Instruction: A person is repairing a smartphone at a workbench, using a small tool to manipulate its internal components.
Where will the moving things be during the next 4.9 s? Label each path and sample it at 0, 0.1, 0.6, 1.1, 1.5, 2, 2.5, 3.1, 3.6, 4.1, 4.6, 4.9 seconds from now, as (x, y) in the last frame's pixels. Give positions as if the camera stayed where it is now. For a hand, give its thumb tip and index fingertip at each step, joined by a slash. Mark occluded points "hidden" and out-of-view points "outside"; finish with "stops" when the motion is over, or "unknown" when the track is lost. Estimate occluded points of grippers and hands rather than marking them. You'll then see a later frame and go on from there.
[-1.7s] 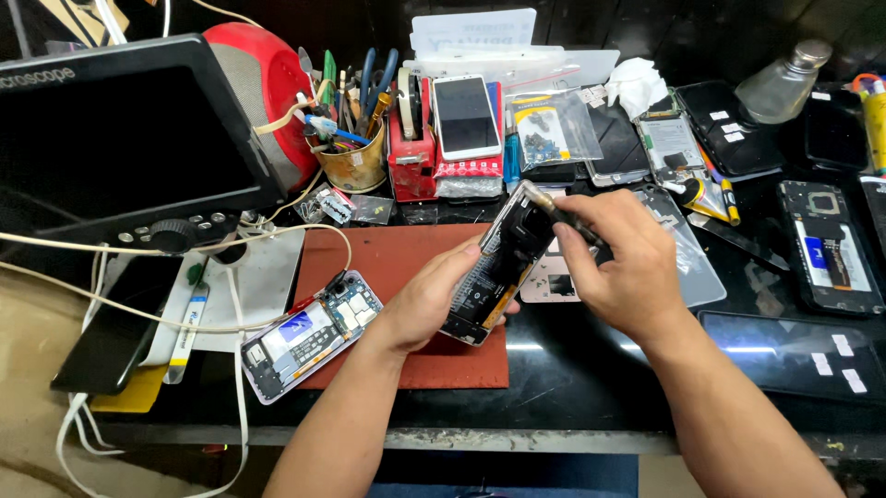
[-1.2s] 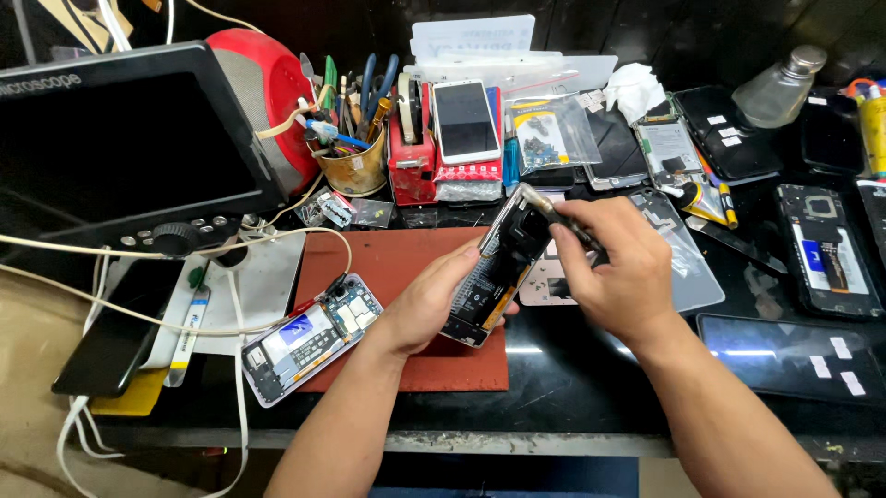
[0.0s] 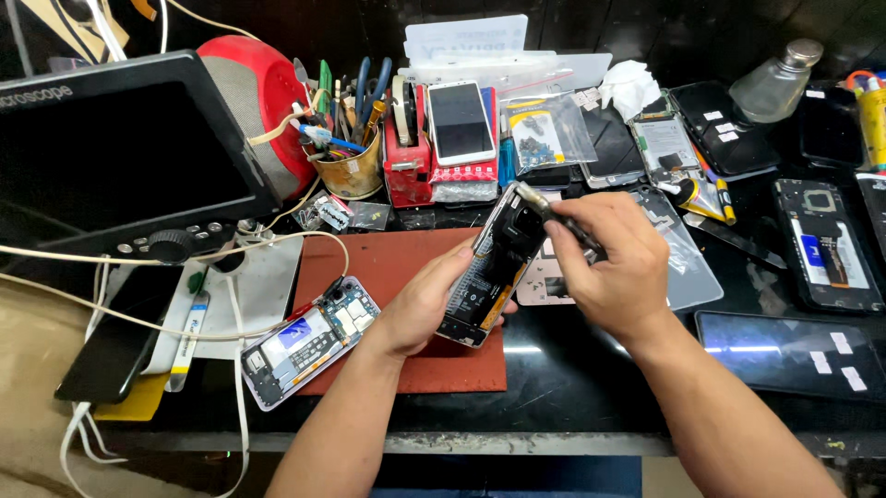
opened black smartphone: (493, 266) (491, 266) (493, 266) (485, 255) (489, 247) (489, 246) (487, 244) (470, 249) (404, 292) (339, 337) (330, 339) (316, 345)
small pry knife: (559, 220) (559, 219) (558, 219) (537, 249) (535, 251) (523, 246) (532, 247) (508, 242) (453, 280) (375, 317) (391, 289) (384, 273)
black motherboard cover: (516, 227) (515, 225) (517, 226) (508, 214) (506, 212) (506, 212) (505, 210) (488, 210) (412, 251) (340, 286) (327, 288) (311, 294)
left hand: (472, 258)/(507, 236) (472, 258)/(505, 234) (475, 257)/(508, 234) (466, 249)/(495, 221) (472, 249)/(498, 210) (472, 247)/(498, 211) (474, 246)/(499, 211) (457, 249)/(483, 211) (387, 296)/(408, 249) (312, 344)/(328, 292) (291, 357)/(333, 312) (272, 363)/(321, 309)
right hand: (553, 218)/(551, 204) (554, 216)/(552, 203) (556, 216)/(556, 202) (536, 243)/(529, 237) (529, 251)/(524, 237) (544, 248)/(530, 249) (530, 252)/(532, 219) (530, 241)/(516, 231) (450, 294)/(445, 254) (376, 325)/(365, 311) (392, 293)/(386, 280) (392, 278)/(385, 265)

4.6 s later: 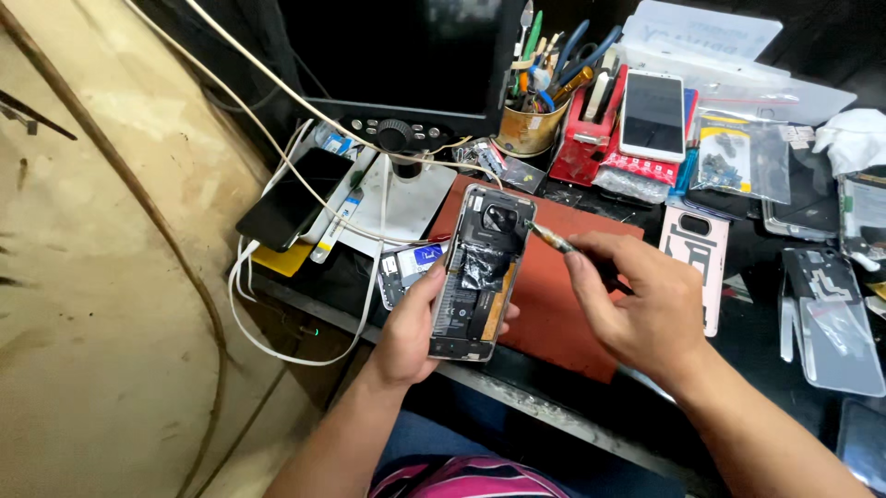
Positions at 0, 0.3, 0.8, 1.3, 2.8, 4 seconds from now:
opened black smartphone: (479, 274) (473, 273) (477, 277) (479, 280) (471, 279) (427, 265)
small pry knife: (570, 250) (567, 233) (574, 239) (565, 238) (551, 232) (520, 212)
black motherboard cover: (494, 227) (486, 227) (492, 231) (499, 238) (490, 234) (439, 215)
left hand: (445, 276)/(486, 251) (438, 273)/(483, 244) (438, 280)/(485, 254) (453, 290)/(489, 257) (442, 286)/(482, 253) (391, 267)/(440, 243)
right hand: (570, 254)/(569, 240) (573, 240)/(570, 226) (574, 244)/(570, 226) (564, 245)/(558, 227) (569, 239)/(562, 223) (519, 220)/(512, 200)

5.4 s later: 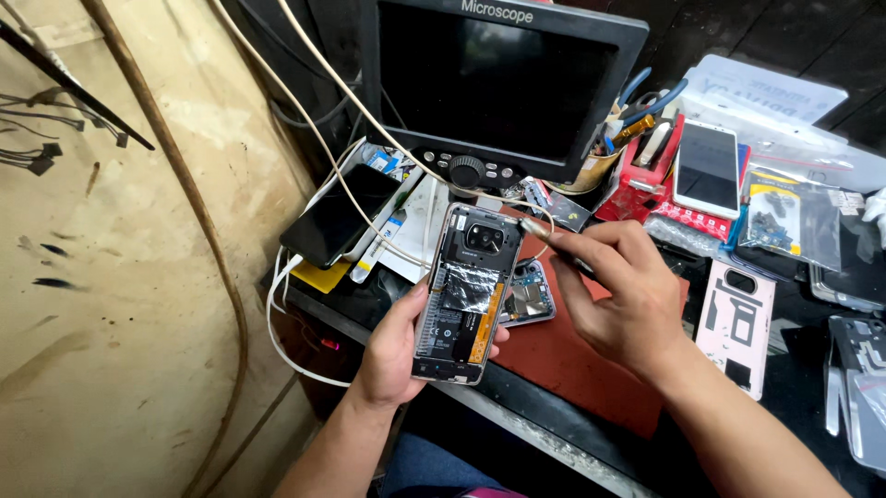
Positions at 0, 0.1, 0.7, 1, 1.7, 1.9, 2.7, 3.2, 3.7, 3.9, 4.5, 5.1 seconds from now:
opened black smartphone: (467, 295) (466, 295) (467, 291) (472, 291) (497, 297) (533, 307) (438, 341) (430, 325) (433, 325) (431, 324) (409, 328) (390, 339)
small pry knife: (556, 246) (556, 246) (548, 247) (550, 248) (556, 249) (608, 263) (507, 278) (487, 264) (496, 267) (485, 265) (482, 259) (555, 354)
black motherboard cover: (482, 246) (481, 247) (482, 244) (489, 249) (516, 255) (553, 262) (455, 291) (442, 276) (444, 278) (440, 276) (410, 274) (389, 284)
left hand: (429, 295)/(480, 283) (429, 293)/(481, 282) (431, 294)/(482, 276) (445, 294)/(491, 273) (473, 301)/(511, 275) (512, 316)/(545, 283) (411, 340)/(454, 314) (405, 327)/(449, 307) (406, 325)/(451, 307) (399, 324)/(449, 308) (368, 320)/(434, 303) (344, 335)/(412, 314)
right hand: (559, 249)/(549, 240) (553, 252)/(547, 241) (554, 255)/(548, 239) (558, 257)/(552, 243) (575, 259)/(560, 239) (609, 277)/(606, 257) (509, 293)/(506, 277) (506, 255)/(505, 262) (491, 285)/(503, 261) (492, 278)/(489, 266) (486, 276)/(479, 256) (566, 368)/(547, 356)

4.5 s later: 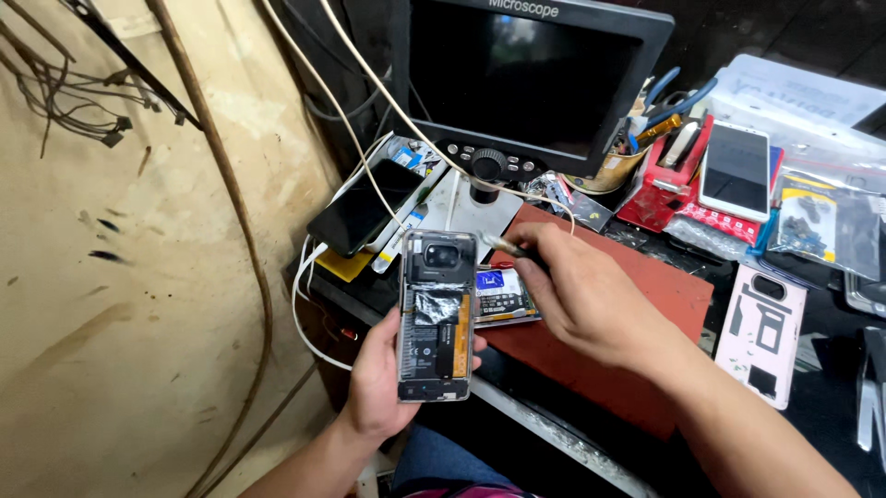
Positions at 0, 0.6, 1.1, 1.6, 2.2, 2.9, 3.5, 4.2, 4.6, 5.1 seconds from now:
opened black smartphone: (438, 317) (418, 327) (430, 323) (423, 320) (414, 322) (416, 328) (414, 341) (414, 345) (397, 334) (407, 338)
small pry knife: (514, 249) (583, 347) (528, 309) (496, 252) (432, 307) (428, 318) (426, 342) (435, 336) (460, 298) (453, 328)
black motherboard cover: (440, 264) (420, 274) (432, 271) (426, 269) (413, 270) (409, 274) (407, 288) (409, 292) (395, 283) (405, 289)
left hand: (399, 307)/(462, 294) (375, 320)/(440, 303) (391, 315)/(454, 301) (385, 318)/(441, 302) (375, 318)/(427, 298) (375, 309)/(413, 296) (384, 310)/(437, 299) (381, 313)/(448, 332) (360, 303)/(433, 306) (375, 307)/(447, 325)
right hand: (517, 265)/(510, 247) (594, 360)/(575, 349) (534, 320)/(518, 307) (475, 276)/(474, 260) (410, 345)/(418, 277) (428, 312)/(429, 294) (427, 327)/(428, 316) (433, 328)/(430, 321) (455, 289)/(438, 277) (455, 310)/(425, 278)

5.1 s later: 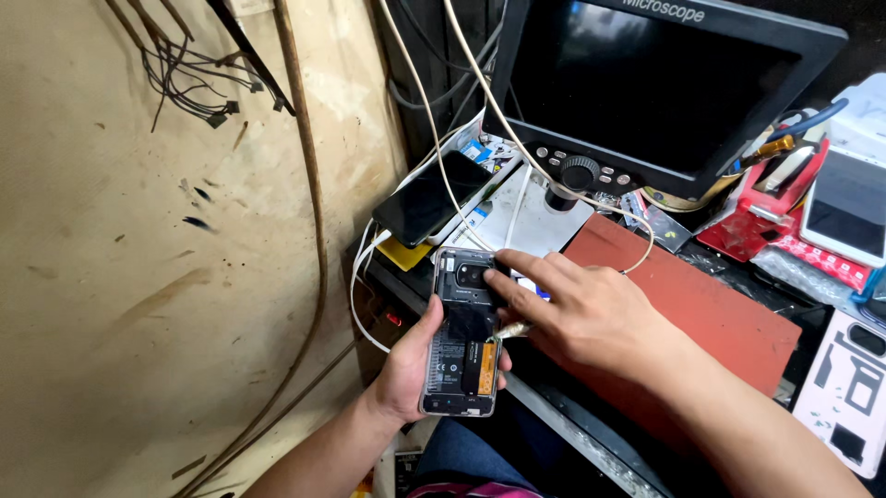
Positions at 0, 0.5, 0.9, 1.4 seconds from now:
opened black smartphone: (462, 332) (464, 334) (472, 341) (480, 348)
small pry knife: (515, 331) (519, 335) (526, 320) (592, 261)
black motherboard cover: (467, 282) (472, 283) (488, 280) (549, 233)
left hand: (435, 297)/(504, 325) (435, 293)/(511, 321) (442, 297)/(516, 319) (447, 304)/(525, 334)
right hand: (517, 312)/(492, 275) (525, 308)/(497, 281) (521, 301)/(514, 264) (575, 246)/(579, 265)

